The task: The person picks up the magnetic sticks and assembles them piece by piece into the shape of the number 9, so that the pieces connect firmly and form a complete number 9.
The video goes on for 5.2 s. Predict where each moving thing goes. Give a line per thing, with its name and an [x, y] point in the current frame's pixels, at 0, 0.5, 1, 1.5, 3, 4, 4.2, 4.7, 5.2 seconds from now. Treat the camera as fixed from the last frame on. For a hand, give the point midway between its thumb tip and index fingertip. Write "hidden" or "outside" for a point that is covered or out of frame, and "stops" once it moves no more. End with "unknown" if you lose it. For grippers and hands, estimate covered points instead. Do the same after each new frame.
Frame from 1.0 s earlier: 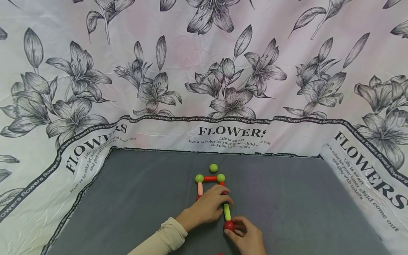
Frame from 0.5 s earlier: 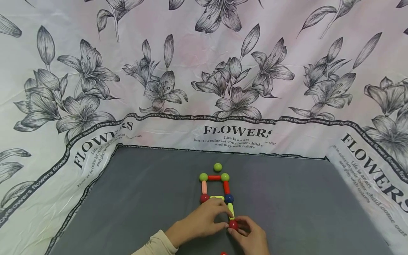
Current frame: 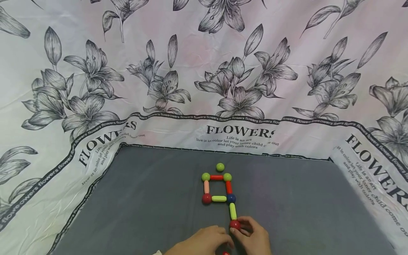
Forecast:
red magnetic stick: [226, 254] [225, 251] [225, 249] [224, 246] [221, 225] stops
left hand: [233, 252] outside outside [227, 246] [223, 225] [222, 226] [222, 226] [221, 226] [217, 200]
right hand: [237, 223] [237, 223] [237, 223] [237, 223] [236, 223] [223, 225] [224, 225] [229, 224] [229, 226]

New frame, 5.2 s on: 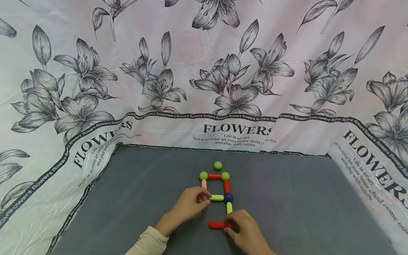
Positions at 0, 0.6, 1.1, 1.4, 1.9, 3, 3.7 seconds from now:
green magnetic ball: [217, 166] [217, 166] [217, 166] [217, 166] [217, 166] [203, 195] hidden
left hand: [214, 199] [222, 160] [224, 163] [224, 164] [224, 167] [210, 195] unknown

